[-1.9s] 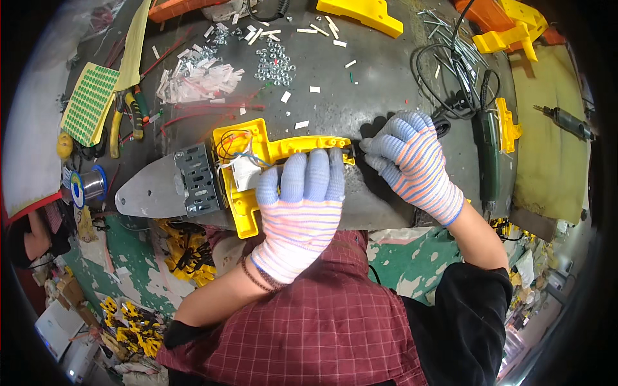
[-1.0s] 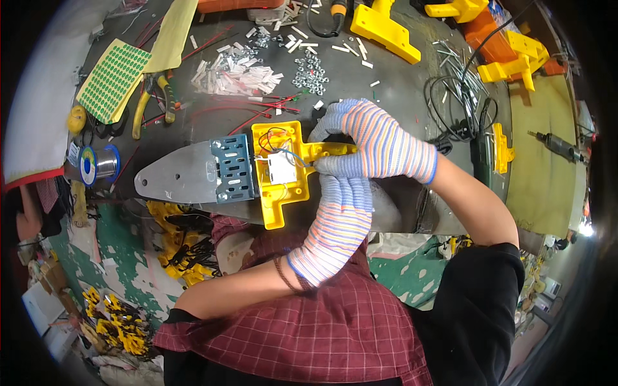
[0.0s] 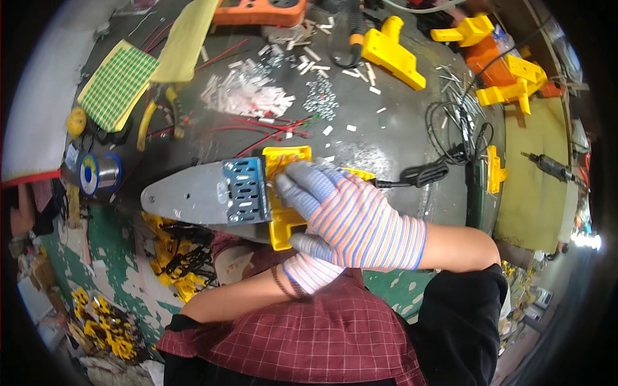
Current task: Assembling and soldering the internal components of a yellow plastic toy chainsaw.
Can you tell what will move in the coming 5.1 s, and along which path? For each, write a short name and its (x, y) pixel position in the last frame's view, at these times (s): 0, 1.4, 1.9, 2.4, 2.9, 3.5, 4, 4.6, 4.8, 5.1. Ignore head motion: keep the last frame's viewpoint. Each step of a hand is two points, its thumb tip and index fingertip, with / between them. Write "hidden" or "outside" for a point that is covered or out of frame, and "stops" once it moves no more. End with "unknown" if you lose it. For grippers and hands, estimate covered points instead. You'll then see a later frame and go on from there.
yellow chainsaw body with grey blade: (273, 188) (272, 192) (277, 193) (272, 190) (257, 180) (216, 168) (224, 174) (226, 181) (230, 190) (231, 191)
yellow plastic housing cover: (391, 55) (462, 179) (404, 205) (324, 181) (304, 187) (298, 163) (299, 165) (336, 168) (323, 174) (313, 173)
black bundled power cord: (423, 175) (423, 175) (423, 175) (423, 175) (423, 175) hidden hidden (464, 193) (465, 183) (462, 180)
left hand: (360, 212)/(362, 186) (349, 212)/(365, 185) (360, 222)/(365, 189) (313, 288)/(327, 274) (276, 249)/(288, 245) (283, 228)/(292, 228) (288, 227)/(295, 230) (348, 189)/(361, 161) (343, 197)/(354, 165) (331, 196)/(345, 163)
right hand: (300, 230)/(283, 182) (431, 156)/(422, 153) (353, 181)/(370, 152) (341, 196)/(345, 161) (332, 196)/(329, 166) (349, 161)/(334, 137) (357, 156)/(335, 133) (385, 190)/(389, 175) (382, 192)/(386, 177) (382, 189)/(382, 178)

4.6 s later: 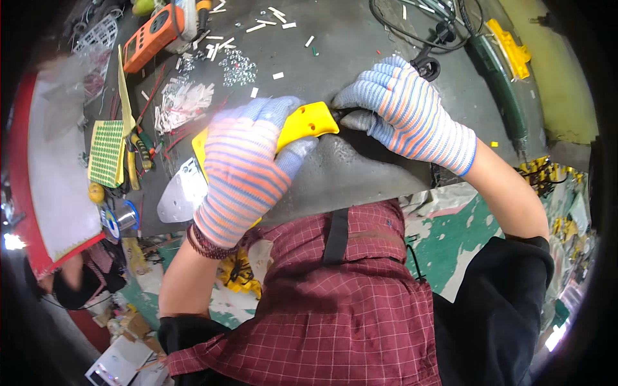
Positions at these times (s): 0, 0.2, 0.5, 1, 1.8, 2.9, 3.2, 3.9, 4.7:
yellow chainsaw body with grey blade: (188, 188) (182, 195) (181, 196) (243, 222) stops
yellow plastic housing cover: (295, 125) (287, 134) (279, 138) (277, 133) (273, 135) (260, 130) (281, 123) (280, 125) (288, 130)
black bundled power cord: (425, 69) (420, 62) (428, 60) (442, 69) (447, 70) (453, 69) (436, 62) (430, 55) (432, 54)
left hand: (301, 143)/(293, 105) (300, 154)/(289, 114) (289, 158)/(280, 117) (295, 148)/(286, 112) (290, 152)/(277, 114) (277, 145)/(258, 106) (295, 139)/(278, 105) (294, 141)/(278, 106) (301, 147)/(292, 109)
right hand: (348, 123)/(344, 103) (343, 128)/(338, 108) (336, 123)/(335, 111) (335, 123)/(331, 104) (335, 119)/(333, 106) (334, 117)/(333, 101) (337, 117)/(339, 104) (334, 117)/(336, 107) (345, 122)/(346, 112)

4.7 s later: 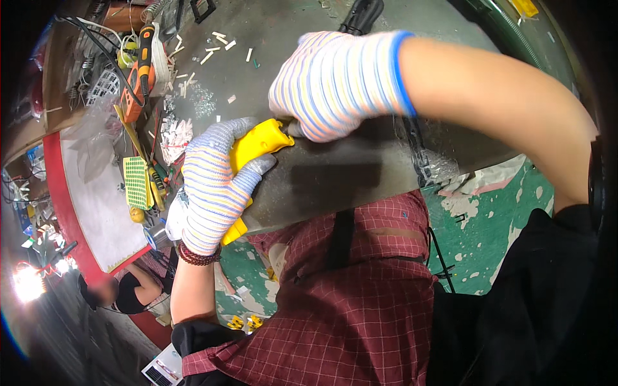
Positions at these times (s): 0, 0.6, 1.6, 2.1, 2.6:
yellow chainsaw body with grey blade: (235, 232) (178, 215) (178, 218) (180, 216) (194, 207)
yellow plastic housing cover: (251, 147) (267, 137) (250, 129) (273, 131) (209, 163)
black bundled power cord: (361, 17) (369, 10) (345, 30) (335, 53) (325, 76)
left hand: (270, 160)/(250, 127) (275, 158)/(259, 118) (266, 135)/(247, 115) (278, 152)/(259, 107) (287, 147)/(263, 116)
right hand: (304, 126)/(310, 112) (299, 125)/(318, 103) (296, 119)/(299, 99) (303, 121)/(311, 96) (204, 116)/(182, 70)

